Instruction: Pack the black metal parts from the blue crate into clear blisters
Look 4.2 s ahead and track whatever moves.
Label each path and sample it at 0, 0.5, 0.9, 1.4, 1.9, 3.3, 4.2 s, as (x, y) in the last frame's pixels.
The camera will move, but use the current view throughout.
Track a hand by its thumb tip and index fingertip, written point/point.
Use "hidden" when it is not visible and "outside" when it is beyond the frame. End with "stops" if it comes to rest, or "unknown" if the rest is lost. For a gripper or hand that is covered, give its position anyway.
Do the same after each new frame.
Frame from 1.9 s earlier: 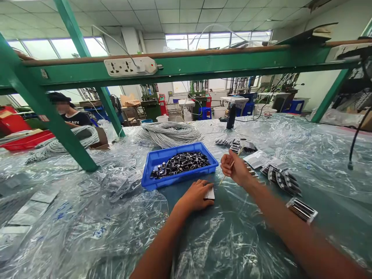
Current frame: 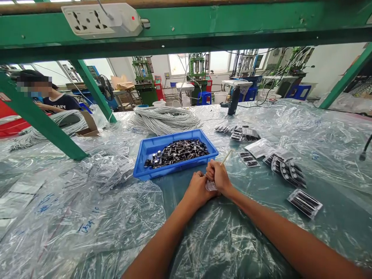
thin wooden stick: (220, 167) (229, 167) (221, 167) (222, 170) (220, 170) (243, 180) (243, 180)
clear blister pack with white card: (212, 186) (214, 183) (218, 186) (216, 186) (217, 186) (166, 153) (163, 154)
left hand: (219, 193)/(214, 186) (216, 195)/(211, 181) (220, 197)/(214, 185) (220, 194)/(214, 186) (221, 194)/(214, 186) (164, 154)/(161, 149) (158, 155)/(159, 153)
right hand: (208, 161)/(214, 174) (220, 153)/(225, 167) (209, 159)/(213, 173) (210, 160)/(215, 175) (210, 161)/(215, 175) (165, 157)/(163, 152) (170, 153)/(165, 147)

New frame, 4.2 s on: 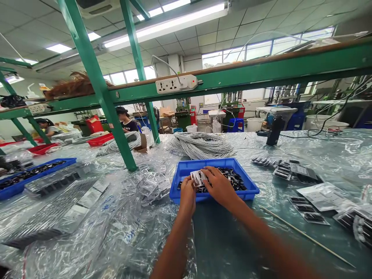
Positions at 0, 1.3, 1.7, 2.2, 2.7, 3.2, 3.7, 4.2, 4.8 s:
thin wooden stick: (304, 236) (304, 236) (304, 236) (304, 236) (304, 236) (304, 236) (304, 236) (304, 236) (296, 215)
clear blister pack with white card: (199, 177) (191, 179) (191, 180) (191, 181) (137, 179) hidden hidden hidden hidden
clear blister pack with white card: (307, 211) (307, 211) (307, 211) (307, 211) (307, 211) (307, 211) (307, 211) (303, 207) (285, 211)
left hand: (194, 177)/(195, 175) (199, 176)/(193, 175) (197, 178)/(193, 176) (195, 178)/(193, 176) (142, 178)/(127, 172) (147, 172)/(129, 169) (155, 173)/(147, 168) (175, 171)/(171, 165) (219, 188)/(221, 186)
right hand: (206, 178)/(201, 171) (198, 184)/(195, 173) (203, 181)/(200, 180) (203, 183)/(200, 182) (244, 212)/(234, 214) (212, 186)/(214, 173) (202, 190)/(197, 176) (281, 214)/(273, 210) (290, 215)/(293, 219)

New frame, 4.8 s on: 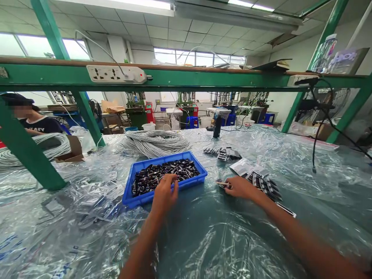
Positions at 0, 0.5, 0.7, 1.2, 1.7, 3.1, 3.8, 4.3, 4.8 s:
thin wooden stick: (223, 183) (222, 175) (219, 178) (219, 187) (220, 181) (222, 187) (223, 190) stops
clear blister pack with white card: (224, 184) (210, 201) (213, 203) (212, 208) (212, 207) (212, 207) (169, 167) (167, 175) (161, 171)
left hand: (176, 181)/(179, 179) (207, 211)/(205, 191) (212, 215)/(207, 198) (215, 215)/(208, 207) (216, 216)/(209, 203) (215, 213)/(210, 203) (169, 165)/(170, 164) (166, 167)/(168, 169) (159, 169)/(160, 164)
right hand: (227, 187)/(228, 188) (214, 166)/(213, 179) (212, 167)/(215, 184) (208, 179)/(214, 194) (212, 173)/(219, 187) (208, 181)/(218, 192) (170, 168)/(169, 164) (170, 167)/(171, 175) (167, 168)/(164, 163)

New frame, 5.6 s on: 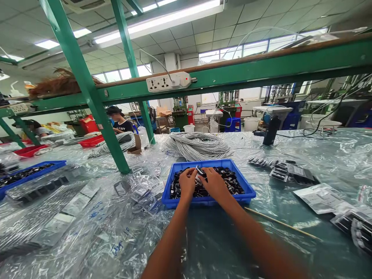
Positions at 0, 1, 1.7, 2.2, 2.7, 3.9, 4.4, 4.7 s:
thin wooden stick: (278, 222) (278, 222) (278, 222) hidden hidden (268, 215) (290, 219) (275, 219)
clear blister pack with white card: (199, 172) (200, 169) (142, 168) hidden hidden hidden hidden hidden
clear blister pack with white card: (319, 198) (319, 198) (319, 198) (326, 196) (261, 251) (255, 243) (253, 240) (260, 249)
left hand: (197, 170)/(196, 170) (203, 170)/(201, 165) (147, 168)/(139, 163) (179, 156)/(178, 152) (260, 256)/(249, 220) (259, 259)/(249, 231) (258, 259)/(242, 225) (264, 266)/(252, 241)
right hand: (203, 175)/(201, 170) (203, 175)/(200, 171) (219, 174)/(217, 176) (293, 205)/(292, 201) (273, 228)/(270, 218) (253, 195)/(262, 221) (266, 199)/(281, 226) (257, 200)/(268, 226)

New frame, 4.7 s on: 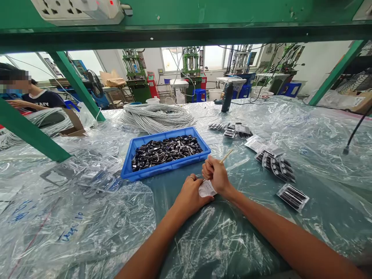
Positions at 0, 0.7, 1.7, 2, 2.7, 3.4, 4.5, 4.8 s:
thin wooden stick: (218, 166) (215, 164) (222, 166) (218, 169) (217, 184) (216, 200) stops
clear blister pack with white card: (208, 188) (207, 189) (209, 190) (208, 191) (206, 179) (165, 140) (159, 146) (158, 146)
left hand: (212, 199)/(206, 186) (213, 198)/(207, 188) (214, 200)/(209, 187) (214, 199)/(209, 192) (208, 191)/(204, 172) (169, 141)/(169, 138) (166, 145)/(166, 145) (166, 146)/(165, 147)
right hand: (207, 156)/(215, 172) (201, 157)/(209, 173) (208, 158)/(216, 175) (204, 161)/(212, 177) (221, 167)/(231, 170) (168, 146)/(167, 142) (168, 151)/(166, 148) (167, 153)/(169, 150)

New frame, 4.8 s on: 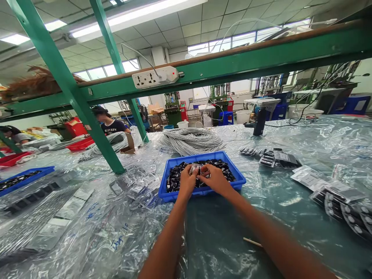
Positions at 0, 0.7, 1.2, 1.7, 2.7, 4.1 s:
clear blister pack with white card: (195, 170) (195, 168) (193, 168) (192, 169) (195, 172) (148, 162)
left hand: (199, 168)/(198, 169) (196, 163)/(196, 165) (197, 163)/(194, 163) (198, 164)/(194, 165) (201, 167)/(198, 169) (149, 158)/(148, 153)
right hand: (200, 175)/(201, 173) (203, 175)/(197, 166) (199, 175)/(196, 164) (207, 171)/(202, 168) (198, 179)/(199, 175) unknown

